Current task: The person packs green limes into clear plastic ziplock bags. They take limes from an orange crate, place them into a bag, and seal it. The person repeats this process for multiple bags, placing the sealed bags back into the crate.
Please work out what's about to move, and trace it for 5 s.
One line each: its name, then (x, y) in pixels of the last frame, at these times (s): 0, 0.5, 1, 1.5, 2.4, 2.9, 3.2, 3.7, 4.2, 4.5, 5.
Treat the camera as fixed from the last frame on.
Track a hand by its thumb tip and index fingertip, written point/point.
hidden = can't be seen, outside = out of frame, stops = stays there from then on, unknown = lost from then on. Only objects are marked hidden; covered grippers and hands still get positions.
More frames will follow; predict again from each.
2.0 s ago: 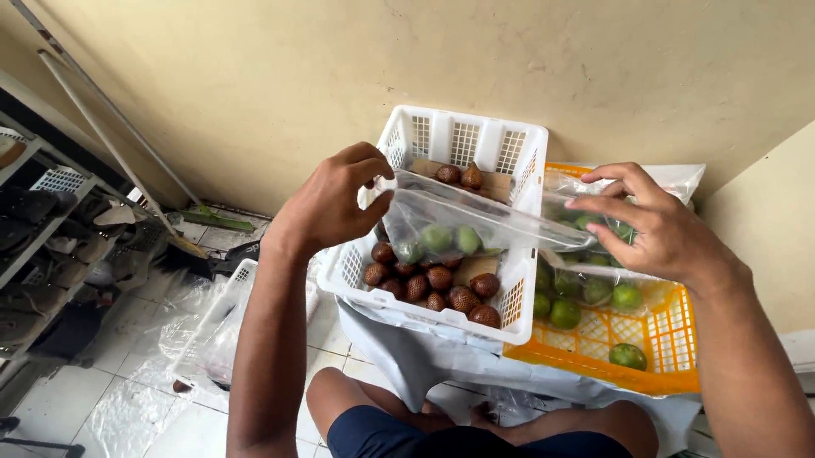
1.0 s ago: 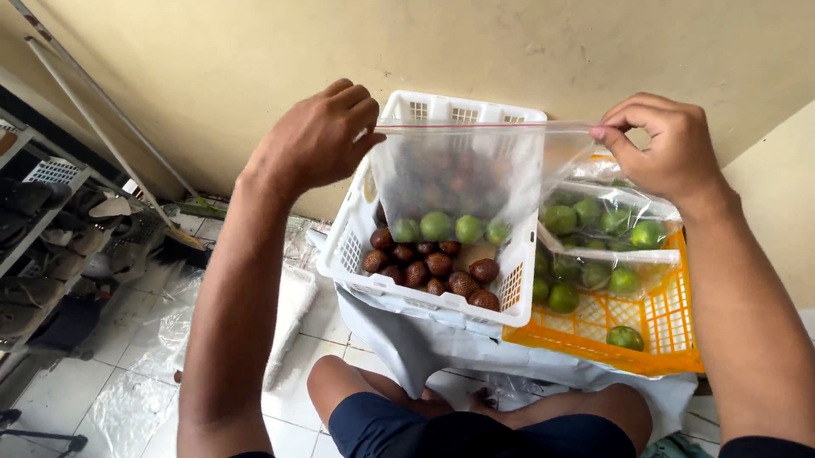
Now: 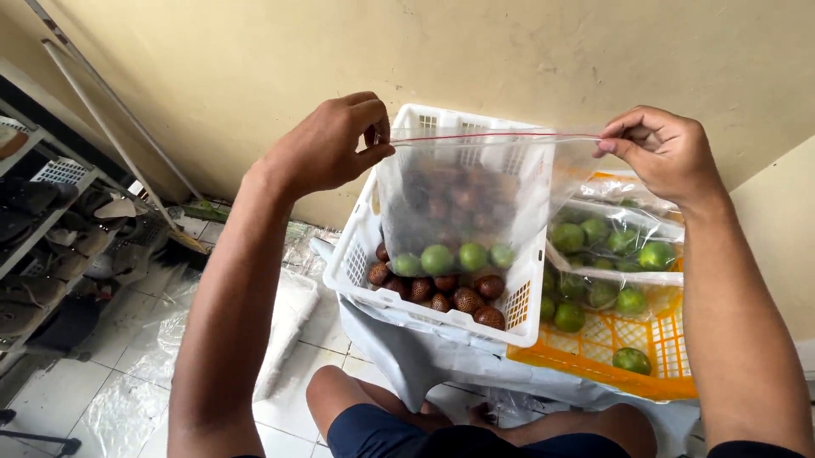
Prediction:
clear ziplock bag of limes: (465, 210) (465, 215) (459, 222) (462, 221) (415, 181) (419, 206) (418, 206) (426, 201) (435, 200) (440, 202) (462, 217)
left hand: (389, 151)/(379, 143) (410, 201)/(412, 180) (403, 235)/(404, 224) (403, 213)/(417, 228) (353, 189)/(368, 192) (358, 188)/(366, 195) (378, 197)/(367, 201) (378, 220)/(384, 222) (384, 207)/(393, 221) (380, 208)/(385, 211) (371, 195)/(384, 207)
right hand: (600, 144)/(605, 138) (595, 149)/(609, 133) (529, 246)/(525, 218) (537, 210)/(533, 212) (481, 127)/(476, 136) (471, 212)/(469, 204) (471, 187)/(470, 183) (478, 168)/(475, 169) (492, 148)/(486, 155) (498, 150)/(491, 156) (553, 179)/(545, 184)

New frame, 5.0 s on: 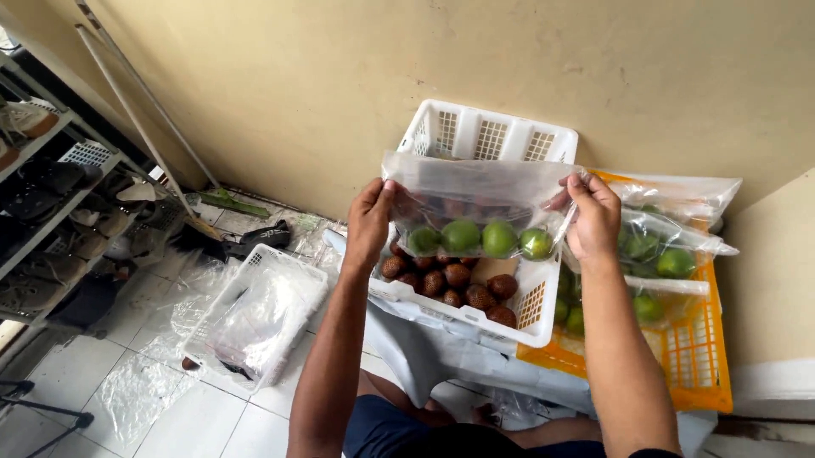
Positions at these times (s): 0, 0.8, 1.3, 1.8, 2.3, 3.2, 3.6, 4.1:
clear ziplock bag of limes: (479, 211) (472, 264) (472, 261) (473, 252) (477, 233) (482, 234) (481, 233) (482, 241)
left hand: (390, 185)/(401, 198) (391, 234)/(382, 232) (402, 239)/(398, 224) (408, 244)/(408, 223) (407, 222)/(411, 207) (392, 184)/(398, 171) (400, 187)/(398, 164) (398, 181)/(398, 176)
right hand: (573, 177)/(564, 182) (571, 243)/(571, 234) (578, 244)/(600, 220) (577, 239)/(586, 219) (597, 223)/(604, 211) (614, 203)/(619, 190) (610, 206)/(626, 178) (621, 189)/(630, 188)

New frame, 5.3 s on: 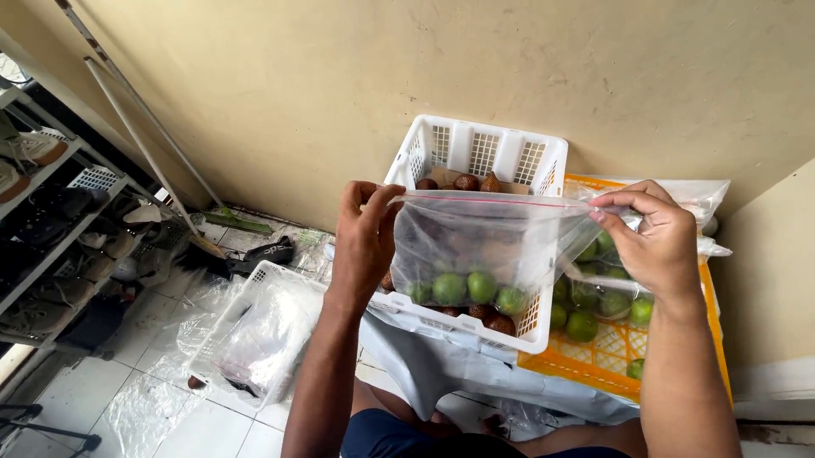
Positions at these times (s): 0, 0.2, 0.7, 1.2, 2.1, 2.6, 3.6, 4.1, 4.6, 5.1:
clear ziplock bag of limes: (478, 254) (477, 256) (478, 258) (475, 269) (478, 273) (472, 278) (485, 288) (475, 288) stops
left hand: (395, 203)/(402, 191) (398, 204)/(397, 201) (402, 228)/(399, 211) (398, 230)/(397, 229) (404, 240)/(406, 235) (402, 245)/(409, 247) (462, 267)/(452, 273) (459, 269)/(457, 268) (466, 275)/(455, 257) (446, 265)/(454, 263)
right hand: (595, 209)/(597, 202) (596, 206)/(596, 207) (598, 227)/(592, 201) (587, 231)/(586, 228) (582, 240)/(578, 234) (553, 265)/(559, 230) (498, 269)/(482, 257) (486, 270)/(482, 265) (482, 276)/(477, 263) (491, 264)/(481, 260)

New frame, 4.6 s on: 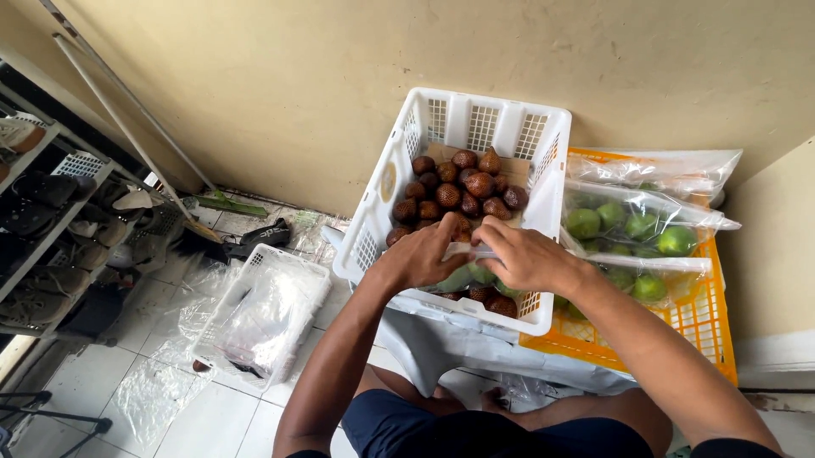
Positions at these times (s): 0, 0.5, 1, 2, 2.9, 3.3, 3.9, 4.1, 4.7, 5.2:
clear ziplock bag of limes: (474, 268) (475, 267) (474, 269) (468, 271) (635, 245) (665, 259) (643, 230) stops
loose green lime: (642, 347) (642, 347) (642, 347) (642, 347) (642, 347) (642, 347) (642, 347) (642, 347) (639, 341) (615, 310)
left hand: (468, 257)/(456, 237) (447, 246)/(454, 243) (454, 258)/(455, 246) (454, 261)/(461, 253) (631, 228)/(581, 209) (673, 240)/(623, 225) (627, 272)/(638, 213) (605, 284)/(640, 219) (609, 226)/(611, 209) (610, 231)/(611, 226)
right hand: (485, 257)/(479, 244) (493, 244)/(483, 239) (486, 259)/(488, 251) (474, 259)/(480, 258) (666, 205)/(674, 214) (705, 236)/(711, 241) (653, 213)/(674, 191) (661, 223)/(674, 204) (638, 348)/(645, 331) (615, 313)/(618, 297)

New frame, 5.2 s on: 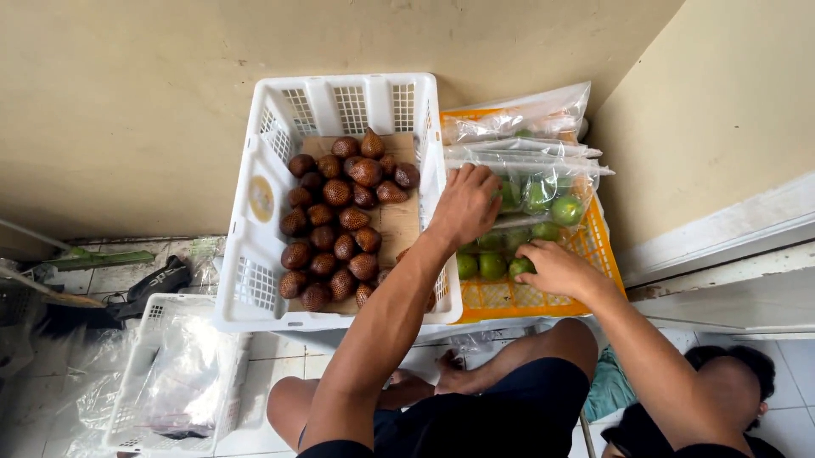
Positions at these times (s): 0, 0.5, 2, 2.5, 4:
empty clear ziplock bag: hidden hidden (512, 96) (519, 72) (330, 116)
left hand: (496, 198)/(496, 192) (497, 200)/(491, 201) (448, 170)/(444, 149) (447, 172)/(445, 149) (296, 174)/(311, 160)
right hand: (520, 275)/(520, 257) (550, 149)/(546, 142) (518, 88)/(512, 92) (537, 42)/(533, 44) (420, 76)/(442, 34)

